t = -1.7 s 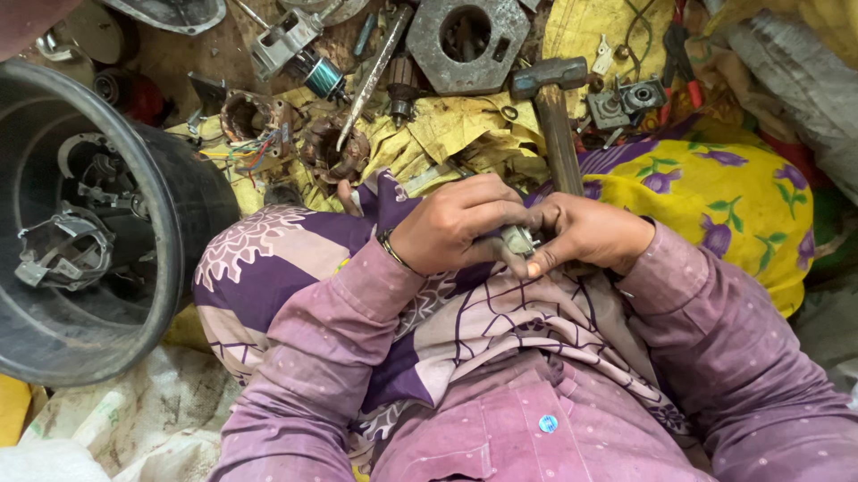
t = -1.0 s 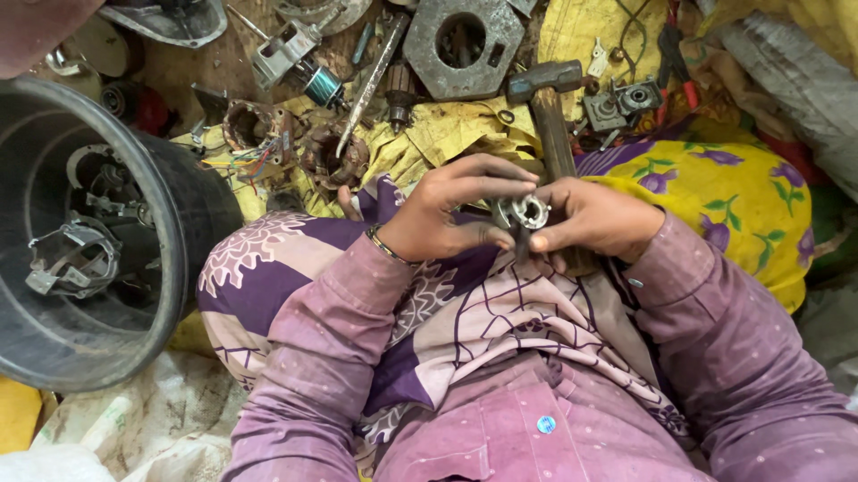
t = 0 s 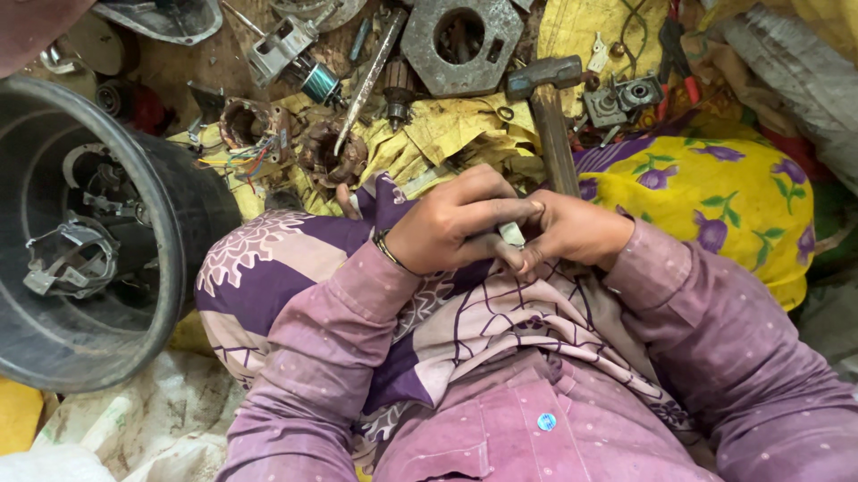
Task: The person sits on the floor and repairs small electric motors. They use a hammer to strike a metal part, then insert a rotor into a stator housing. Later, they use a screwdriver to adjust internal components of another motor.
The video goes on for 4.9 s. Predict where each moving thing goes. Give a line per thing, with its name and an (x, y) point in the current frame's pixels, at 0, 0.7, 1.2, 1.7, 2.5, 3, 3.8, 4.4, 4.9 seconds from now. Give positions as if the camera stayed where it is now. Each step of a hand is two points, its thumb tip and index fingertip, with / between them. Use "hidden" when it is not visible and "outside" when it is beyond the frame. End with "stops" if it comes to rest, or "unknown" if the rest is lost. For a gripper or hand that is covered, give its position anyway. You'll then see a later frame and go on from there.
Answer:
small metal bearing bracket: (513, 236) (509, 264) (507, 212) (500, 183) (497, 147) (472, 111) (423, 55) (458, 66) (458, 66)
hammer with wooden handle: (552, 133) (552, 133) (552, 133) (552, 133) (552, 133) (552, 133) (554, 164) (544, 167) (519, 119)
left hand: (513, 254)/(535, 206) (503, 286)/(514, 244) (506, 211)/(504, 189) (491, 168)/(489, 169) (485, 151)/(487, 145) (462, 123)/(470, 124) (434, 79)/(405, 45) (422, 61)/(409, 59) (236, 110)/(244, 105)
right hand: (520, 270)/(502, 253) (519, 304)/(506, 283) (519, 245)/(498, 226) (515, 205)/(508, 177) (503, 156)/(511, 132) (515, 145)/(521, 125) (543, 147)/(539, 164) (545, 142)/(535, 154) (542, 185)/(588, 90)

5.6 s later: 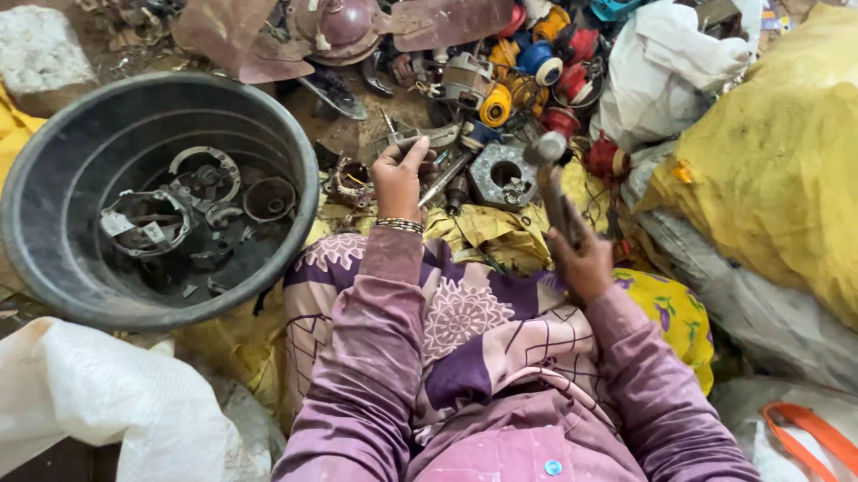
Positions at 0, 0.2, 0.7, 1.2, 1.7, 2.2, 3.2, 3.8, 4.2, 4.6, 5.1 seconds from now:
hammer with wooden handle: (556, 198) (627, 148) (549, 220) (601, 169) (627, 183) (551, 210) (503, 245) stops
left hand: (421, 141)/(424, 141) (426, 139)/(428, 139) (432, 149)/(434, 151) (438, 151)/(440, 154) (442, 152)/(443, 155) (441, 159)/(442, 162) (496, 176)/(490, 178) (491, 159)/(508, 172) (366, 124)/(393, 125) (495, 161)/(503, 172) (493, 165)/(499, 175)
right hand: (552, 234)/(570, 198) (609, 196)/(652, 154) (543, 245)/(560, 213) (582, 215)/(613, 188) (616, 213)/(648, 183) (547, 231)/(562, 206) (545, 217)/(553, 204) (532, 208)/(535, 194) (547, 193)/(552, 187) (545, 204)/(548, 199) (521, 207)/(516, 180)

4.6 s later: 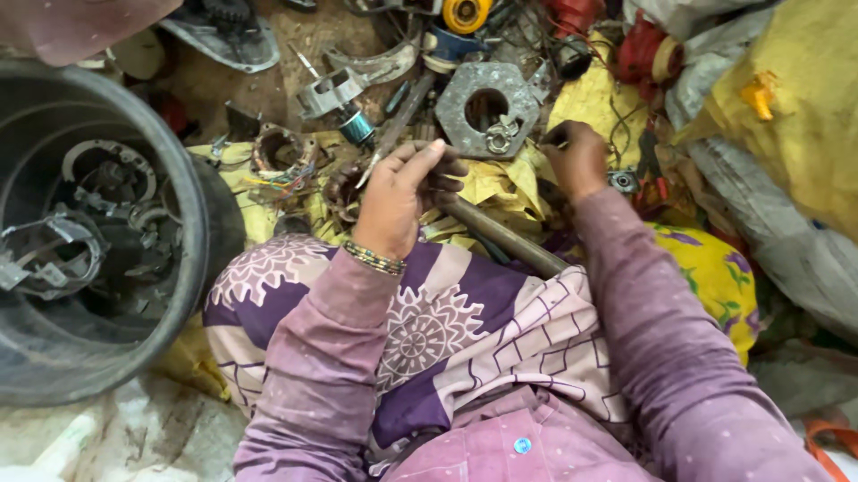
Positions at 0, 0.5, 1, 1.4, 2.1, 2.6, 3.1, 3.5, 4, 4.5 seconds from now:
small metal bearing bracket: (501, 133) (500, 134) (536, 135) (523, 141) (488, 181) (484, 185) (488, 182) (569, 132) (570, 118) (570, 118)
teal rotor with silver metal housing: (338, 102) (338, 102) (338, 102) (338, 102) (338, 102) (338, 102) (338, 102) (321, 101) (306, 81) (482, 113)
left hand: (434, 141)/(450, 152) (435, 143)/(449, 153) (439, 151)/(448, 163) (444, 156)/(452, 166) (464, 172)/(469, 168) (487, 184)/(466, 178) (488, 185)/(462, 154) (398, 110)/(367, 84) (305, 90)/(284, 69) (471, 122)/(462, 82)
right hand: (545, 146)/(548, 138) (505, 165)/(492, 130) (555, 130)/(552, 125) (535, 137)/(543, 128) (496, 170)/(492, 159) (483, 211)/(493, 189) (489, 197)/(506, 180) (579, 151)/(604, 130) (550, 162)/(562, 142) (517, 173)/(498, 148)

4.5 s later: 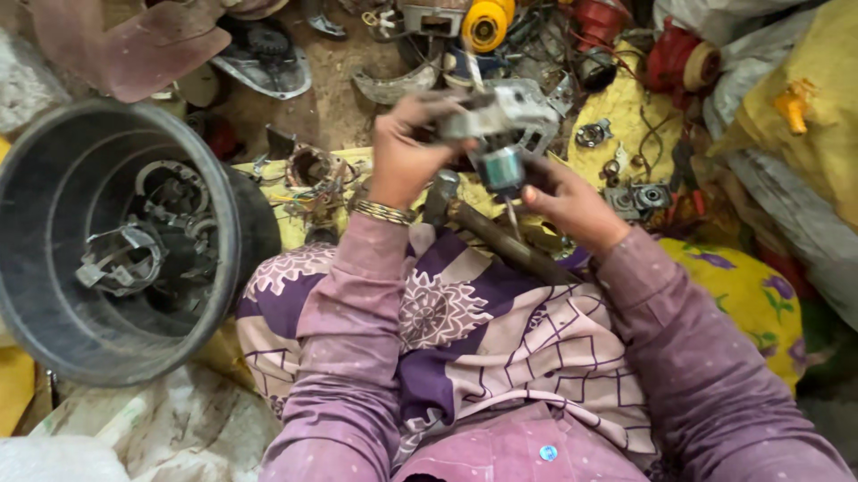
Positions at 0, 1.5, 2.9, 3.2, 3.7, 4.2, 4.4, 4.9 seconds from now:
hammer with wooden handle: (487, 232) (487, 233) (568, 141) (606, 145) outside (599, 175) (623, 180) (628, 233)
teal rotor with silver metal housing: (487, 134) (497, 118) (522, 84) stops
left hand: (473, 143)/(462, 107) (464, 154)/(457, 150) (447, 110)/(447, 122) (426, 104)/(448, 94) (406, 91)/(443, 82) (378, 88)/(407, 72) (407, 97)/(451, 98) (485, 181)/(470, 173)
right hand: (519, 191)/(504, 167) (518, 254)/(532, 232) (562, 178)/(561, 210) (599, 192)/(590, 217) (852, 94)/(771, 114) (582, 155)/(568, 190) (598, 179)/(580, 203) (621, 214)/(612, 231)

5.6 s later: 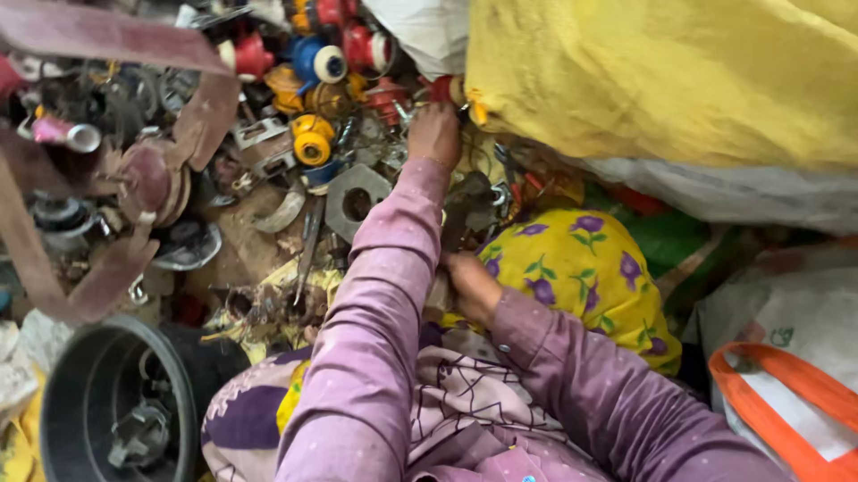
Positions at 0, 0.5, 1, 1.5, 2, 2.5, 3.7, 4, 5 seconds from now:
hammer with wooden handle: (453, 238) (457, 227) (415, 275) (417, 300) (409, 306) (411, 307) (354, 292) (317, 292) (259, 325)
teal rotor with silver metal housing: (373, 160) (418, 121) (310, 268) (306, 303) (262, 304) (277, 302) (241, 319) (230, 338) (137, 387)
left hand: (449, 126)/(448, 115) (434, 130)/(407, 90) (306, 275)/(293, 263) (345, 304)/(328, 275) (332, 282)/(313, 275) (356, 277)/(335, 270) (350, 267)/(344, 263) (352, 264)/(334, 260) (247, 280)/(279, 254)
right hand: (431, 254)/(417, 259) (429, 248)/(428, 261) (413, 267)/(415, 281) (429, 270)/(432, 277) (425, 269)/(426, 285) (427, 271)/(426, 286) (390, 286)/(412, 273) (366, 286)/(384, 277) (322, 314)/(353, 305)

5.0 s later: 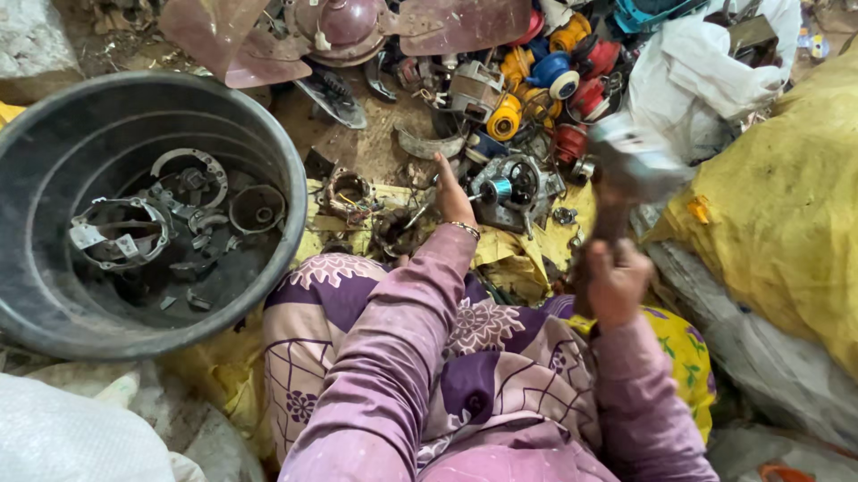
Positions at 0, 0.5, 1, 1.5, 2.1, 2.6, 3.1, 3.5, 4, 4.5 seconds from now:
hammer with wooden handle: (614, 214) (559, 203) (591, 227) (592, 224) (593, 212) (570, 266) (617, 264) stops
teal rotor with silver metal housing: (508, 186) (508, 186) (592, 173) (600, 162) (543, 178) (559, 179) (731, 180) (726, 182) (708, 193) (725, 190)
left hand: (437, 157)/(445, 158) (462, 142)/(458, 146) (517, 199)/(496, 171) (512, 195)/(493, 175) (507, 212)/(494, 179) (502, 218)/(485, 194) (554, 248)/(556, 208) (560, 250)/(566, 211) (558, 249)/(562, 214) (559, 242)/(567, 212)
right hand: (595, 242)/(587, 254) (547, 225)/(556, 251) (580, 235)/(570, 259) (579, 236)/(570, 260) (576, 243)/(570, 259) (540, 283)/(551, 304) (599, 257)/(603, 227) (589, 267)/(614, 220) (575, 278)/(612, 233) (609, 251)/(615, 233)

